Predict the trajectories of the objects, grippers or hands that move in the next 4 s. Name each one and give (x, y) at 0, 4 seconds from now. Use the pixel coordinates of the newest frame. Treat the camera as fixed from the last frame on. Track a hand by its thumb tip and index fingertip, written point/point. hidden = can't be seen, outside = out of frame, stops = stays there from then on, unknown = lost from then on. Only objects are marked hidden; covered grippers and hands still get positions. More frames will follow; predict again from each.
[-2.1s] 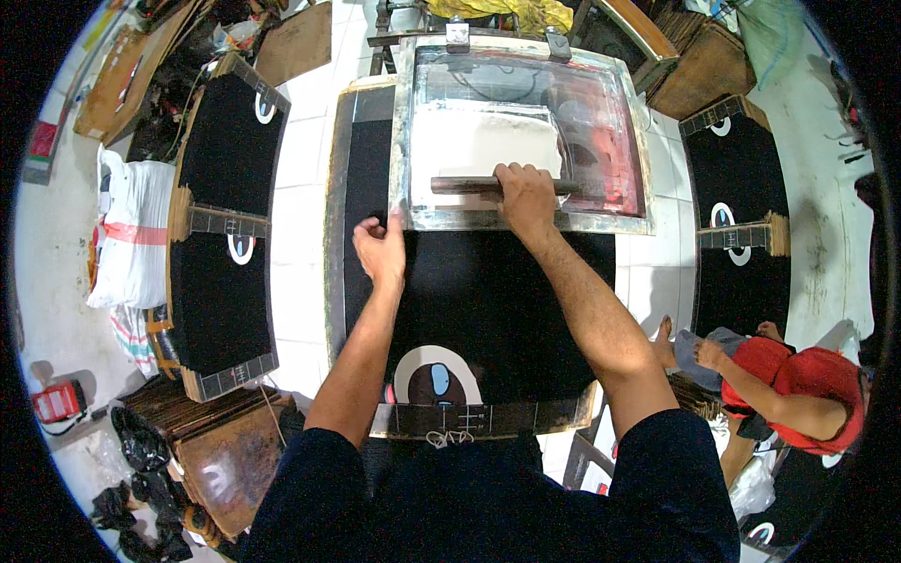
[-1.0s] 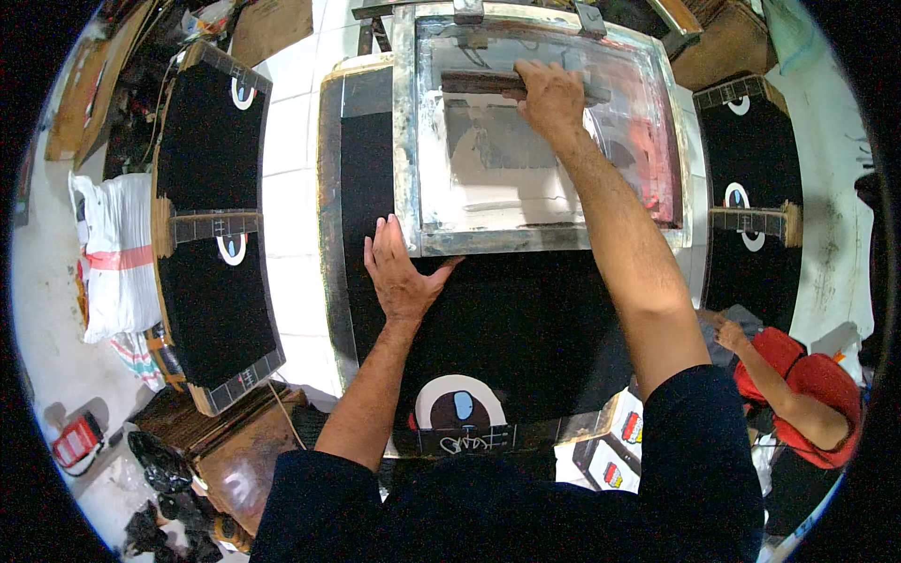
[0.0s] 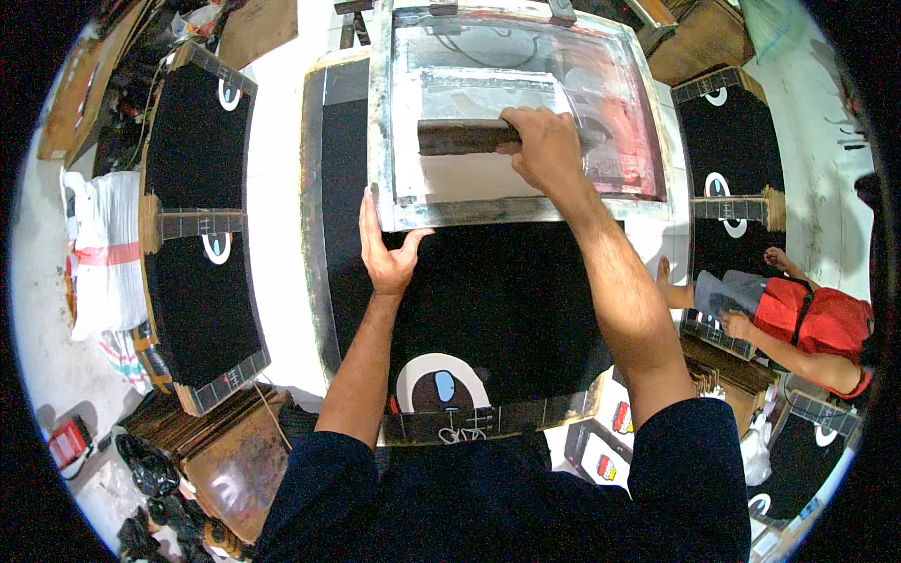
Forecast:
left hand: (427, 225)/(366, 193) (301, 372)/(295, 369)

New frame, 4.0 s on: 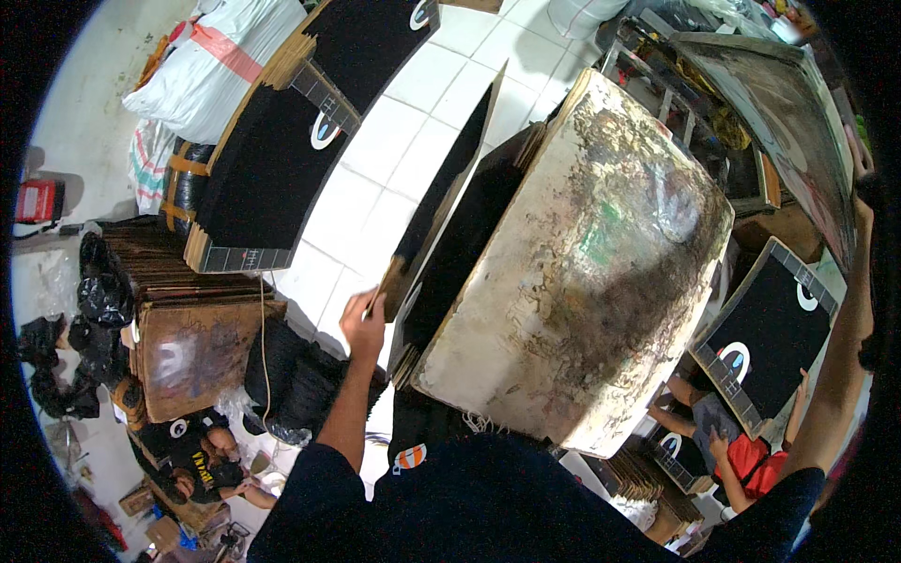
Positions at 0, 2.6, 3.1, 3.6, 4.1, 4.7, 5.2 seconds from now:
wooden squeegee: hidden hidden hidden hidden hidden (660, 240) (670, 171)
board with black printed fabric: (443, 218) (568, 293) (570, 284) (568, 280) (581, 278) stops
left hand: (381, 299)/(376, 292) (423, 358)/(403, 344) (433, 350)/(397, 334) (434, 337)/(394, 315) (657, 113)/(640, 112) (589, 253)/(573, 195) (584, 258)/(569, 200)

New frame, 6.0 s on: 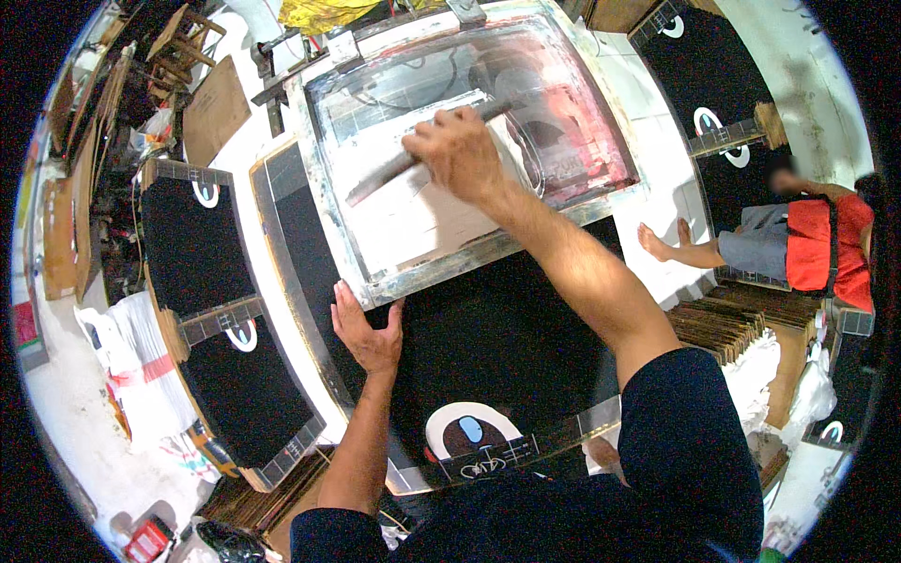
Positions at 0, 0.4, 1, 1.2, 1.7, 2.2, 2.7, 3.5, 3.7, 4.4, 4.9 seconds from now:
wooden squeegee: (429, 151) (458, 145) (457, 189) (455, 195) (424, 115) (420, 106) (460, 207) (459, 206) (429, 119) (467, 243) hidden
hinged screen printing frame: (462, 138) (462, 138) (462, 138) (462, 138) (462, 138) (462, 138) (462, 138) (460, 137) (463, 135) (465, 129) outside
right hand: (427, 150)/(421, 146) (447, 138)/(447, 135) (449, 189)/(444, 179) (455, 207)/(447, 187) (424, 127)/(420, 111) (414, 108)/(412, 95) (465, 207)/(453, 198) (468, 207)/(454, 183) (427, 128)/(414, 104) (467, 249)/(468, 223) outside

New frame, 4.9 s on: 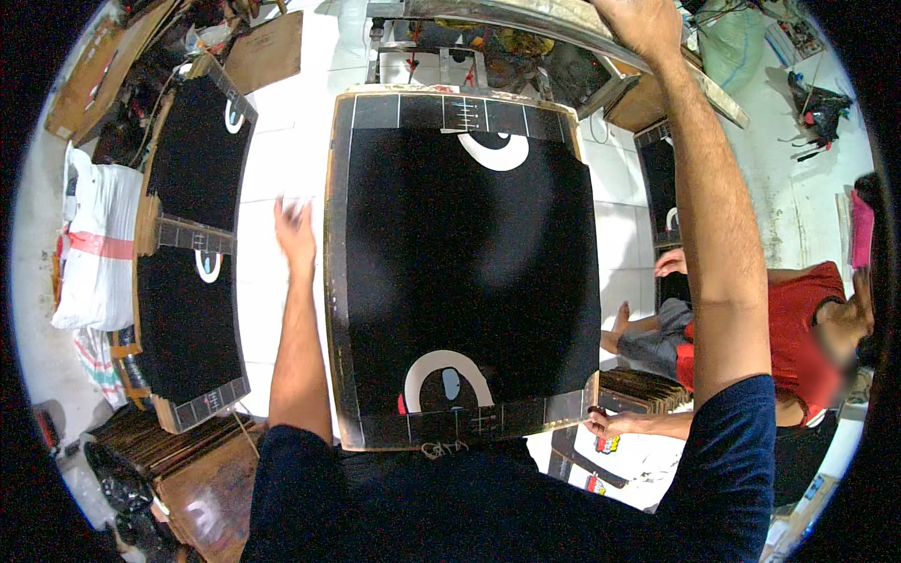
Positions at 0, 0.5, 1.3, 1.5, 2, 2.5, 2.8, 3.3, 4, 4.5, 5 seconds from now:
hinged screen printing frame: (563, 25) (583, 14) (569, 10) (585, 16) (564, 7) (546, 7) outside (562, 18) (631, 50) hidden hidden
board with black printed fabric: hidden (350, 280) (295, 280) (288, 287) (444, 319) (408, 307) (381, 293) (472, 275) (464, 282) (464, 276) (463, 270)
left hand: (310, 211)/(285, 202) (355, 404)/(348, 397) (255, 328)/(248, 325) (217, 371)/(202, 363) (499, 439)/(496, 416) (488, 372)/(462, 367) (290, 444)/(307, 454) (327, 380)/(341, 400) (354, 400)/(327, 400) (354, 395)/(322, 394) (354, 386)/(316, 379)

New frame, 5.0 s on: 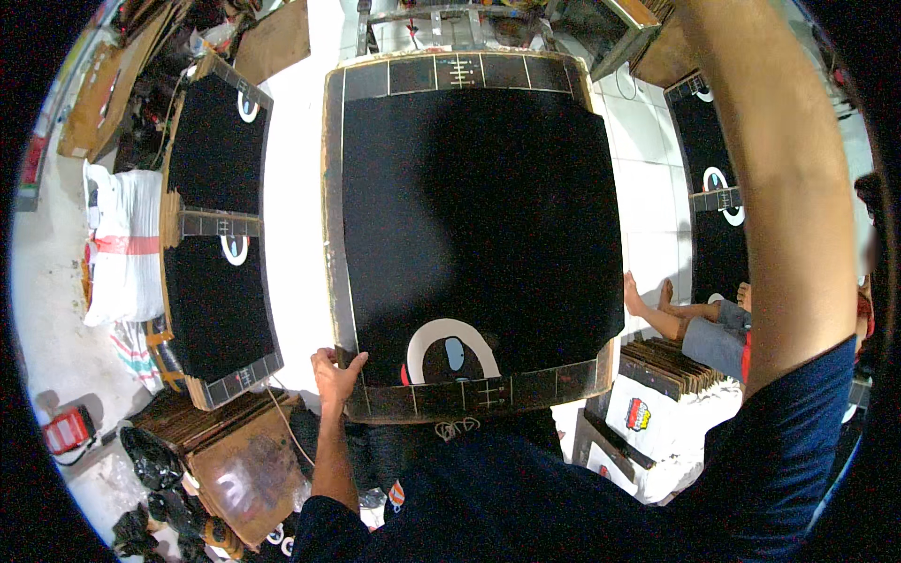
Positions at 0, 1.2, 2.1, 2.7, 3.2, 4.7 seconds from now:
wooden squeegee: hidden (499, 109) (498, 101) (492, 85) (505, 154) (507, 177)
board with black printed fabric: (472, 232) (468, 213) stops
left hand: (365, 355)/(329, 349) (442, 217)/(383, 180) (439, 216)/(383, 177) (439, 215)/(384, 178) (440, 209)/(379, 169) (437, 205)/(387, 173)

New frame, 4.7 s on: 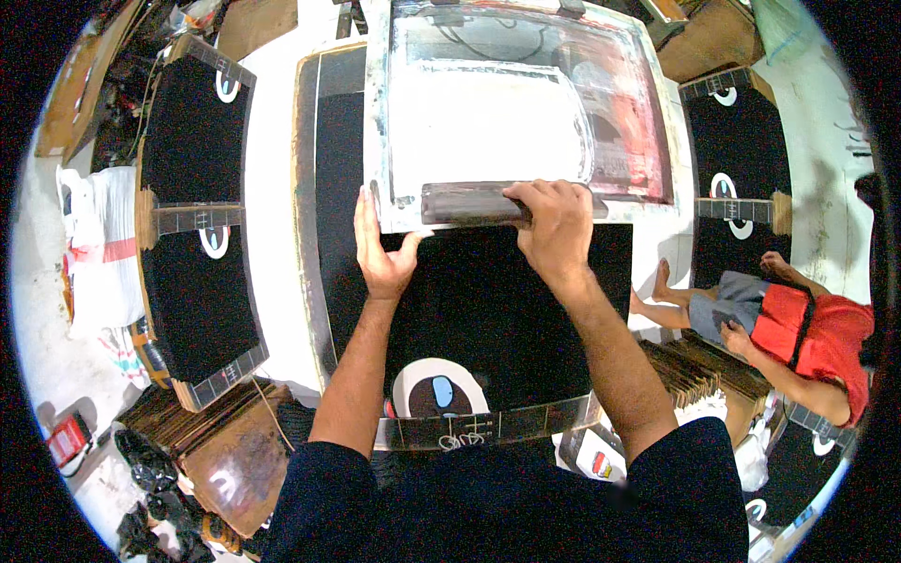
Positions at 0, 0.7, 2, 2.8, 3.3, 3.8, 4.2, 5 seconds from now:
hinged screen printing frame: (521, 106) outside outside outside outside outside outside outside
board with black printed fabric: hidden hidden (285, 252) (411, 321) (402, 241) (451, 237) (464, 264) (465, 263)
left hand: (427, 227)/(367, 193) (303, 175)/(245, 151) (259, 335)/(255, 331) (589, 446)/(596, 428) (302, 377)/(286, 386) (299, 380)/(314, 400) (334, 386)/(338, 395) (354, 400)/(333, 396)

